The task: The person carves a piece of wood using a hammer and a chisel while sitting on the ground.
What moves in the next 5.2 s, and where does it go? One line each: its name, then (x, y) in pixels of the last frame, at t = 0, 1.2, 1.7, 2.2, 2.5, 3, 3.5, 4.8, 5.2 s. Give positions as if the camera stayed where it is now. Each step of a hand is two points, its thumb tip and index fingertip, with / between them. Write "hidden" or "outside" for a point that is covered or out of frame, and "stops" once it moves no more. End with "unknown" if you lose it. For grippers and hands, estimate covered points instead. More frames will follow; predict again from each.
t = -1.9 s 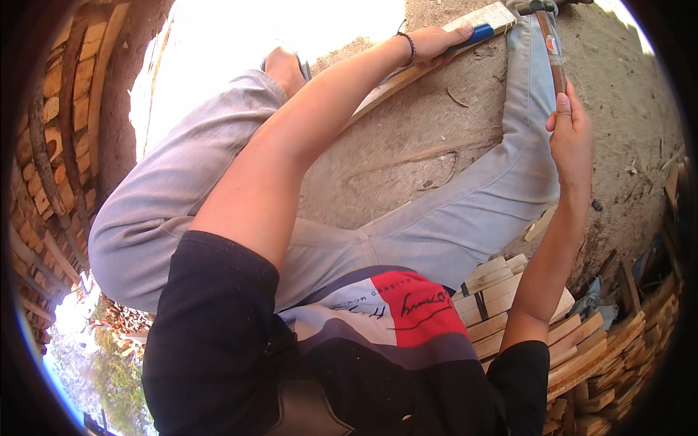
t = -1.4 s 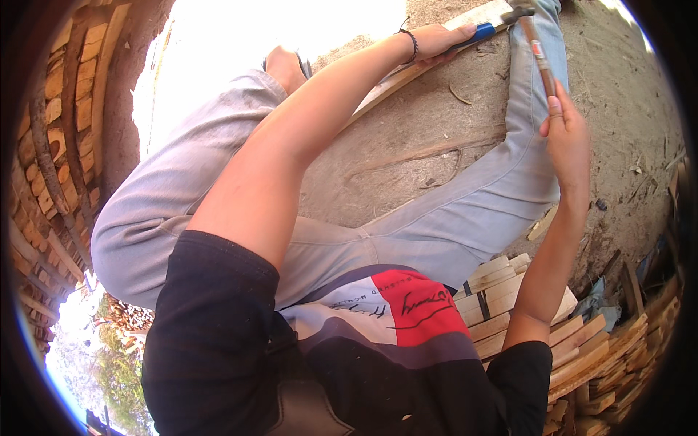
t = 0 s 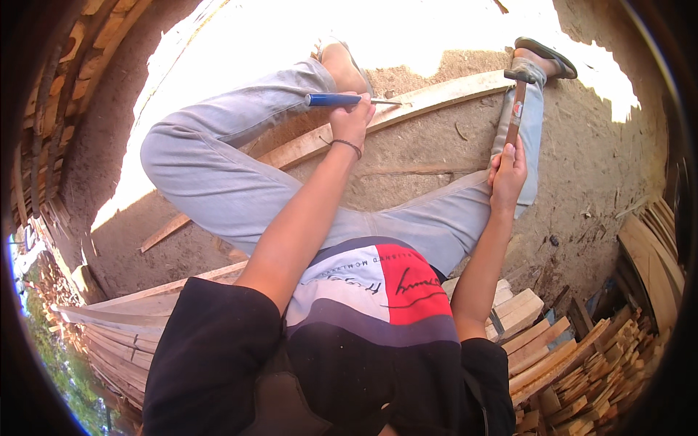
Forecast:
hammer with wooden handle: (517, 110) (324, 140) (335, 147) (319, 147) (326, 146) (490, 115) (520, 122) (525, 112) (536, 114)
blue-handled chisel: (358, 100) (357, 107) (360, 109) (364, 107) (361, 107) (421, 54) (458, 91) (444, 88) (454, 87)
left hand: (369, 96)/(357, 95) (371, 106)/(358, 102) (372, 107)/(359, 104) (375, 106)/(361, 103) (372, 106)/(361, 104) (427, 57)/(427, 51) (482, 97)/(459, 99) (468, 101)/(448, 95) (479, 101)/(459, 96)
right hand: (509, 144)/(511, 131) (393, 178)/(357, 150) (377, 178)/(351, 155) (362, 176)/(338, 153) (387, 184)/(358, 160) (482, 171)/(494, 147) (505, 169)/(514, 154) (525, 148)/(525, 133) (535, 152)/(538, 137)

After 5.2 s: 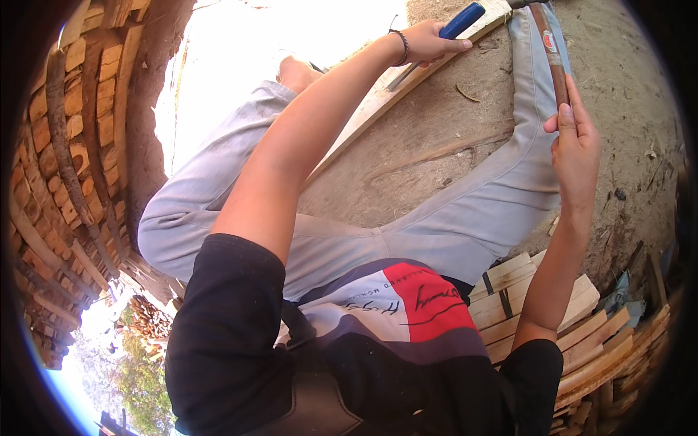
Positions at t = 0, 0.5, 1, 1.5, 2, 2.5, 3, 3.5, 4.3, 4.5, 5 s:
hammer with wooden handle: (551, 46) (540, 49) (548, 34) (522, 40) (512, 42) (525, 37) (523, 34) (529, 42) (515, 38) stops
left hand: (474, 49)/(449, 50) (466, 52)/(439, 51) (465, 53)/(437, 56) (469, 56)/(442, 59) (460, 48)/(434, 54) (459, 48)/(433, 56) (463, 50)/(432, 56) (464, 56)/(436, 58) stops
right hand: (565, 105)/(565, 79) (553, 111)/(552, 85) (556, 94)/(554, 67) (541, 99)/(538, 71) (529, 104)/(529, 76) (538, 98)/(539, 73) (540, 93)/(542, 68) (553, 90)/(549, 70) (545, 82)/(540, 62) (537, 80)/(533, 57) (537, 85)/(533, 64)

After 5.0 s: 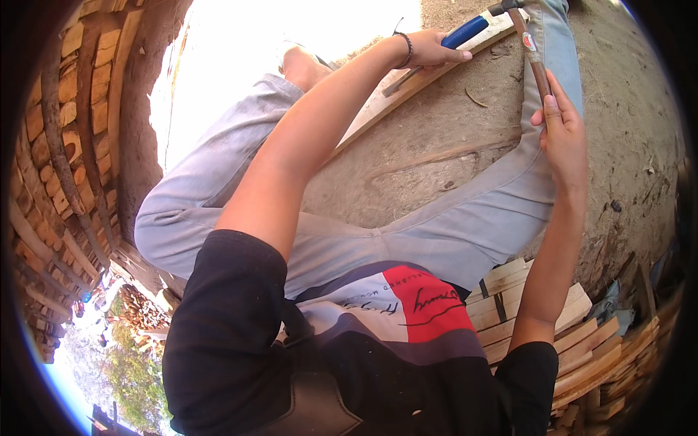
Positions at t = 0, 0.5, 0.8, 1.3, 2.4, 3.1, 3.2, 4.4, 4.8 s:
hammer with wooden handle: (530, 47) (504, 62) (514, 69) (506, 64) (462, 68) (315, 198) (300, 209) (506, 96) (457, 83)
blue-handled chisel: (437, 50) (311, 76) (330, 96) (335, 102) (339, 109) (342, 109) (338, 111) (330, 106) (276, 89)
left hand: (475, 62)/(446, 62) (287, 57)/(299, 58) (334, 91)/(321, 80) (350, 103)/(329, 92) (352, 110)/(335, 98) (352, 110)/(333, 100) (350, 111)/(331, 101) (345, 101)/(328, 93) (276, 80)/(264, 77)
right hand: (550, 97)/(546, 75) (505, 124)/(512, 98) (507, 132)/(518, 103) (503, 129)/(512, 99) (470, 147)/(475, 108) (363, 247)/(341, 229) (360, 250)/(337, 232) (500, 179)/(516, 142) (473, 143)/(477, 109)

